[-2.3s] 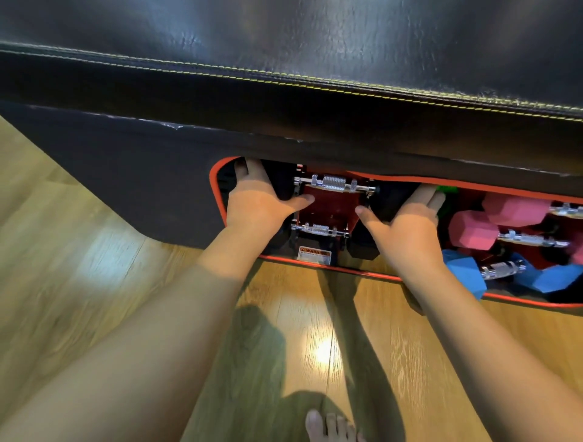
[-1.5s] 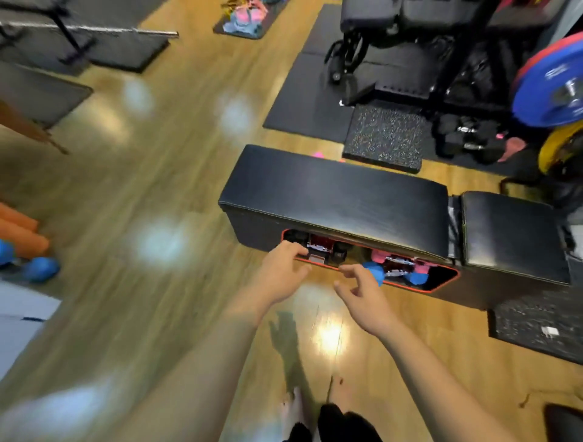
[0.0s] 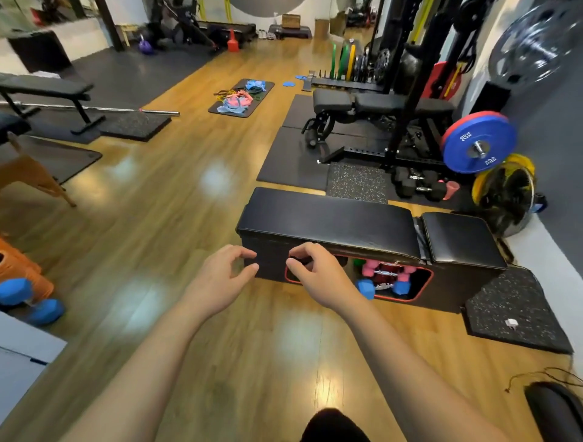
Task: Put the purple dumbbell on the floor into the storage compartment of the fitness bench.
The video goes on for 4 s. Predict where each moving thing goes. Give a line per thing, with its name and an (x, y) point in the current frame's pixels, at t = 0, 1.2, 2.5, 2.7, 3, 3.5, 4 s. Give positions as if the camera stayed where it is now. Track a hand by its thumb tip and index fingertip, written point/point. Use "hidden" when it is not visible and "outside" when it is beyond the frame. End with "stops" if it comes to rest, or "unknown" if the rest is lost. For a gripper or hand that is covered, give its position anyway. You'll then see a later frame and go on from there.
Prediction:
left hand: (256, 266)/(257, 257) (196, 149)/(199, 148) (263, 97)/(266, 99) (275, 99)/(277, 102) (289, 102)/(291, 103) (303, 119)/(304, 121) (307, 153)/(308, 153)
right hand: (288, 259)/(288, 252) (212, 151)/(214, 153) (268, 103)/(270, 106) (277, 103)/(279, 105) (290, 109)/(291, 108) (300, 123)/(301, 126) (307, 156)/(308, 158)

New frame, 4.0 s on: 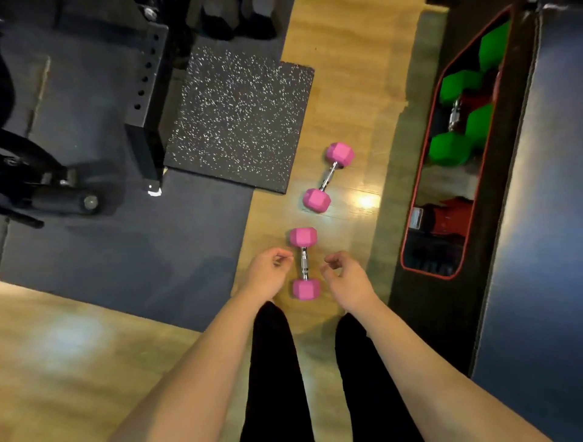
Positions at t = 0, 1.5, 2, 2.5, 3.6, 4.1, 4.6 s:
pinkish-purple hex dumbbell: (304, 263) (304, 263) (305, 263) (323, 255) (421, 226) (428, 222) (430, 222)
left hand: (292, 260)/(296, 258) (288, 251)/(289, 253) (303, 253)/(304, 258) (324, 246)/(323, 252) (423, 213)/(422, 219) (430, 214)/(430, 215) (429, 219)/(434, 217)
right hand: (322, 266)/(323, 262) (289, 268)/(287, 267) (308, 268)/(303, 262) (331, 256)/(329, 250) (423, 242)/(409, 243) (436, 251)/(428, 259) (437, 251)/(424, 251)

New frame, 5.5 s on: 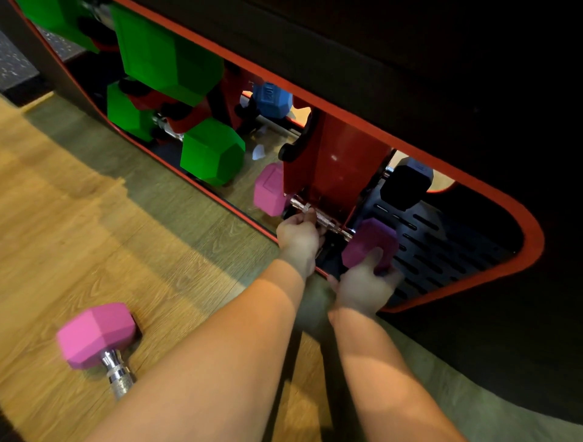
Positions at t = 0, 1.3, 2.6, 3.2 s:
pinkish-purple hex dumbbell: (118, 374) (118, 374) (265, 308) (263, 304)
left hand: (311, 212)/(316, 216) (136, 283)/(133, 287) (246, 273)/(208, 254) (267, 302)/(264, 303)
right hand: (378, 249)/(383, 258) (143, 341)/(172, 336) (286, 374)/(304, 317) (283, 370)/(322, 320)

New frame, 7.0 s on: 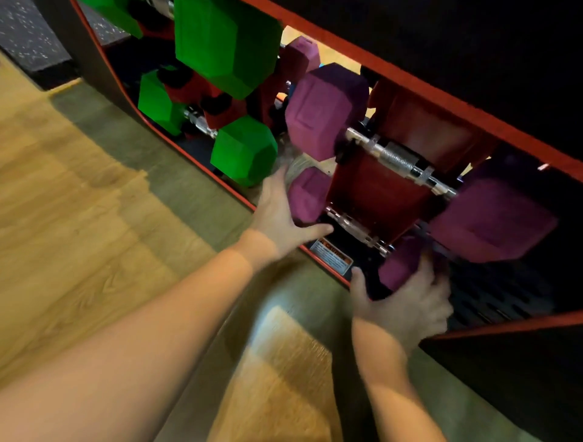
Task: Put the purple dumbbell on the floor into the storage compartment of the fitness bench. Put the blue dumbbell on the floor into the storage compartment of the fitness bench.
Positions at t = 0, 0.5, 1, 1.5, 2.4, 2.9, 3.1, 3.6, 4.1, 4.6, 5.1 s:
pinkish-purple hex dumbbell: (358, 231) (355, 227) (352, 227) (355, 228) (349, 218) (349, 218) (349, 218) (349, 218) (349, 218) hidden hidden
left hand: (336, 226)/(283, 163) (327, 227)/(311, 161) (328, 225)/(308, 161) (327, 226)/(314, 162) (306, 262)/(278, 223) unknown
right hand: (358, 266)/(424, 251) (364, 249)/(412, 249) (365, 253)/(411, 250) (365, 251)/(414, 254) (368, 348)/(415, 312) unknown

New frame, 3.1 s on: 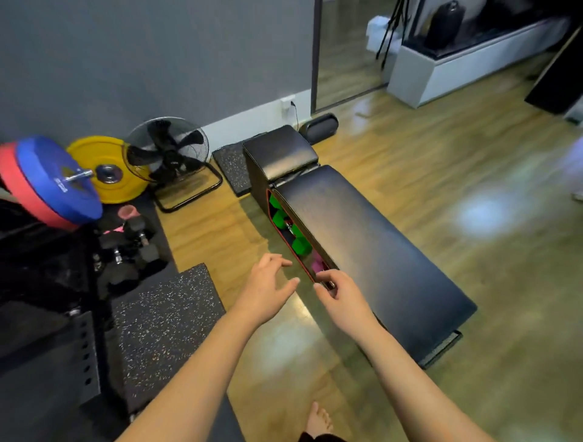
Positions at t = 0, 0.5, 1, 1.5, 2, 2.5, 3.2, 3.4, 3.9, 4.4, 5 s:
left hand: (298, 277)/(292, 264) (296, 332)/(288, 310) (434, 389)/(419, 358) outside outside/(571, 245) (545, 195)/(531, 190) (539, 141)/(525, 141) (516, 136)/(502, 136) (440, 113)/(431, 115) (409, 108)/(403, 111) (369, 152)/(366, 155)
right hand: (313, 285)/(314, 276) (322, 333)/(319, 317) (485, 394)/(471, 384) outside outside (577, 195)/(578, 197) (544, 133)/(539, 138) (522, 130)/(515, 134) (449, 103)/(448, 106) (405, 97)/(408, 98) (365, 142)/(368, 141)

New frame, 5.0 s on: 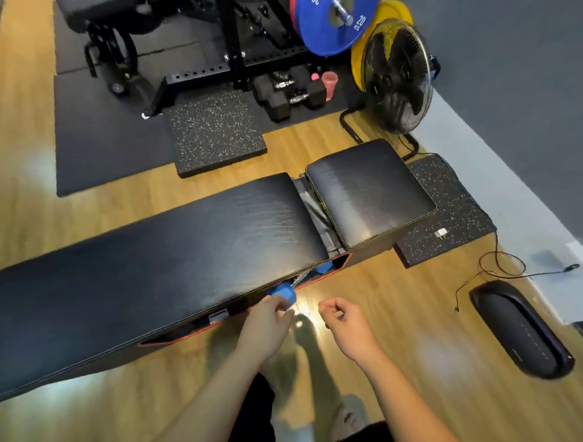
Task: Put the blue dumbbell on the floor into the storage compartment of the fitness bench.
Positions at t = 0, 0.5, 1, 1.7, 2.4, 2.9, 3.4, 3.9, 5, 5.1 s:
blue hex dumbbell: (302, 280) (303, 276) (302, 271) (301, 269) (296, 265) stops
left hand: (293, 313)/(293, 307) (293, 294)/(286, 293) (297, 296)/(280, 298) (296, 293)/(272, 287) (287, 285)/(265, 277) (290, 285)/(268, 278) (289, 284)/(268, 277) (289, 282)/(268, 276) (290, 282)/(260, 280) (289, 282)/(260, 284)
right hand: (320, 310)/(317, 313) (312, 285)/(314, 280) (318, 273)/(328, 260) (316, 270)/(326, 251) (312, 269)/(325, 253) (307, 273)/(324, 258) (307, 272)/(324, 259) (306, 272)/(324, 260) (308, 273)/(331, 251) (309, 273)/(332, 250)

